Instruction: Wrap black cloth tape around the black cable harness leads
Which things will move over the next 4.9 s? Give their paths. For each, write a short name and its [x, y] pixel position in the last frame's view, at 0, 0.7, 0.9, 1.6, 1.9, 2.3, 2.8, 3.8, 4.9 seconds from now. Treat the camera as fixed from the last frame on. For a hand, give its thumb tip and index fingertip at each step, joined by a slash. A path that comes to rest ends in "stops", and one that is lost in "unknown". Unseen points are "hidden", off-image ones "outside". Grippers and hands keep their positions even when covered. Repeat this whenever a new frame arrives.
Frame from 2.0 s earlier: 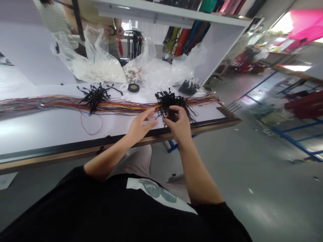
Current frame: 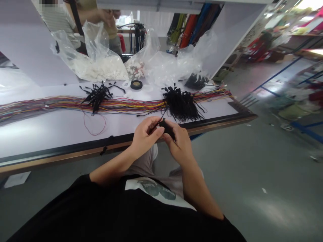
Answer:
black cloth tape roll: [167, 130] [176, 132] [172, 134] [163, 123] [156, 138] [162, 126] [151, 125] [151, 127] [150, 132]
black cable lead with connector: [158, 124] [160, 124] [162, 130] [162, 139] [171, 134] [161, 134] [163, 139] [165, 138] [167, 137]
left hand: [162, 126]/[162, 124] [161, 126]/[160, 123] [161, 129]/[164, 128] [172, 141]/[162, 138] [169, 136]/[164, 136] [160, 134]/[162, 136] [158, 130]/[161, 133] [158, 130]/[157, 135] [161, 148]/[161, 136]
right hand: [164, 133]/[162, 120] [172, 129]/[167, 130] [167, 130]/[163, 132] [169, 135]/[162, 131] [175, 135]/[169, 133] [164, 132]/[163, 134] [163, 134]/[165, 137] [164, 134]/[167, 139] [168, 131]/[172, 136]

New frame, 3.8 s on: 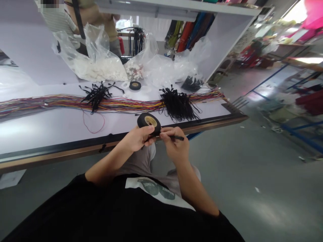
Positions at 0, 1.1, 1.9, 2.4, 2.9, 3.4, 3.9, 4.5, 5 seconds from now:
black cloth tape roll: [149, 124] [148, 129] [152, 124] [163, 142] [160, 126] [157, 148] [161, 132] [150, 132] [159, 132]
black cable lead with connector: [162, 135] [164, 134] [165, 136] [175, 135] [179, 137] [184, 138] [181, 138] [180, 141] [183, 138]
left hand: [156, 127]/[155, 132] [158, 143]/[158, 133] [151, 127]/[159, 130] [162, 156]/[164, 139] [161, 134]/[159, 127] [162, 167]/[162, 135] [160, 139]/[159, 139] [163, 147]/[159, 132] [157, 138]/[157, 137]
right hand: [162, 131]/[164, 136] [165, 129]/[169, 134] [162, 132]/[168, 137] [166, 130]/[170, 135] [167, 131]/[169, 135] [169, 131]/[170, 136] [164, 133]/[167, 138] stops

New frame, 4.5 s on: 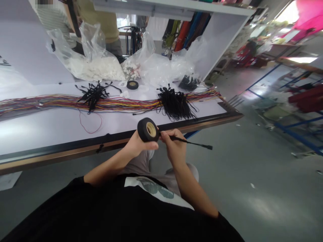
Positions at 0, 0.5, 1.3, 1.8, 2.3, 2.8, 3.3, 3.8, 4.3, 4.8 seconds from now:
black cloth tape roll: [148, 130] [157, 130] [147, 125] [158, 147] [157, 137] [153, 136] [153, 134] [139, 121] [148, 115] [148, 115]
black cable lead with connector: [178, 139] [180, 136] [179, 138] [175, 134] [149, 124] [141, 130] [144, 131] [139, 128] [134, 125] [132, 128]
left hand: [160, 146]/[157, 130] [155, 137]/[154, 135] [158, 133]/[153, 132] [156, 136]/[152, 138] [151, 133]/[148, 139] [149, 143]/[148, 142] [145, 143]/[144, 147] unknown
right hand: [162, 131]/[164, 138] [161, 132]/[165, 137] [161, 133]/[164, 138] [157, 133]/[161, 138] [154, 137]/[152, 132] [150, 140]/[146, 135] [148, 140]/[144, 133] [139, 128]/[137, 128] [133, 128]/[134, 129] [131, 117]/[136, 123]

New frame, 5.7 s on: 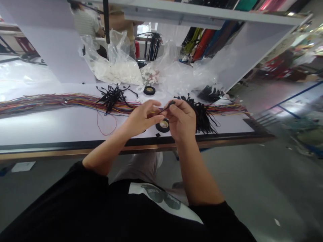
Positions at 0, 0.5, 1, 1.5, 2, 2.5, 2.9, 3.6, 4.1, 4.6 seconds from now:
black cloth tape roll: [163, 125] [163, 125] [165, 138] [169, 139] [171, 141] [171, 147] [172, 146] [169, 134] [166, 157] [169, 137]
black cable lead with connector: [165, 108] [152, 124] [159, 136] [161, 142] [160, 145] [161, 137] [164, 142] [165, 144] [175, 147] [168, 145]
left hand: [160, 114]/[158, 108] [153, 125]/[154, 124] [156, 137]/[161, 137] [160, 141]/[160, 145] [169, 142]/[162, 142] [161, 138]/[164, 137] [163, 145]/[167, 142] [170, 146]/[163, 138] [170, 153]/[164, 151] [164, 145]/[166, 148]
right hand: [171, 103]/[172, 103] [162, 132]/[160, 128] [163, 143]/[162, 136] [163, 145]/[163, 139] [171, 143]/[168, 138] [173, 147]/[170, 144] [170, 146]/[170, 143] [171, 145]/[167, 140] [176, 147]/[175, 148] [169, 144]/[167, 144]

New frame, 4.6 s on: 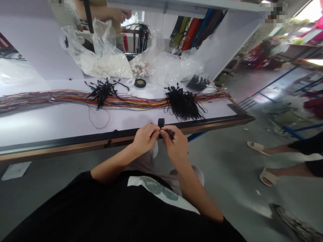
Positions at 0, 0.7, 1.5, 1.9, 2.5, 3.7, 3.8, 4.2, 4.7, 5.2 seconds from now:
black cloth tape roll: [161, 124] [156, 148] [151, 123] [163, 141] [153, 123] [161, 149] [165, 146] [166, 142] [155, 129] [159, 152]
black cable lead with connector: [160, 131] [166, 132] [164, 134] [172, 135] [167, 135] [174, 133] [178, 134] [177, 136] [176, 145] [181, 136]
left hand: [158, 132]/[159, 134] [158, 169]/[161, 137] [163, 130]/[160, 131] [163, 161]/[163, 141] [164, 131]/[160, 133] [165, 166]/[167, 139] [162, 169]/[167, 142] [162, 136]/[161, 139] [164, 146]/[161, 139] [158, 178]/[167, 143]
right hand: [162, 130]/[160, 130] [165, 129]/[166, 134] [164, 131]/[162, 136] [165, 131]/[170, 138] [166, 132]/[169, 138] [170, 128]/[175, 134] [168, 131]/[173, 137] [164, 133]/[167, 137] [167, 139]/[168, 145] [170, 132]/[176, 138]

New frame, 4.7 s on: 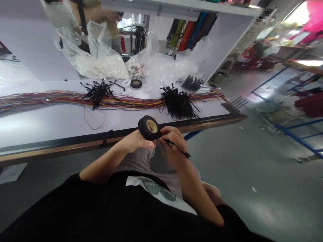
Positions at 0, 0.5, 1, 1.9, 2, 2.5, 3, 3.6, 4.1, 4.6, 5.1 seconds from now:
black cloth tape roll: [149, 128] [153, 150] [156, 125] [163, 138] [163, 139] [158, 125] [155, 129] [155, 128] [164, 149] [160, 125] [155, 126]
black cable lead with connector: [170, 143] [175, 134] [177, 136] [184, 137] [185, 139] [184, 140] [187, 140] [186, 140] [189, 135] [187, 135] [185, 137]
left hand: [157, 144]/[156, 137] [152, 176]/[161, 141] [159, 136]/[158, 139] [163, 153]/[161, 140] [160, 139]/[159, 135] [158, 137]/[157, 136] [161, 141]/[157, 141] [163, 134]/[165, 134] [166, 164]/[167, 143] [161, 135]/[158, 137] [163, 125]/[160, 134]
right hand: [161, 138]/[162, 144] [165, 131]/[170, 136] [161, 132]/[164, 135] [167, 131]/[170, 139] [166, 134]/[169, 140] [164, 133]/[166, 137] [166, 134]/[168, 139] [166, 134]/[168, 140] [172, 130]/[174, 137] [167, 131]/[169, 137] [164, 133]/[167, 138]

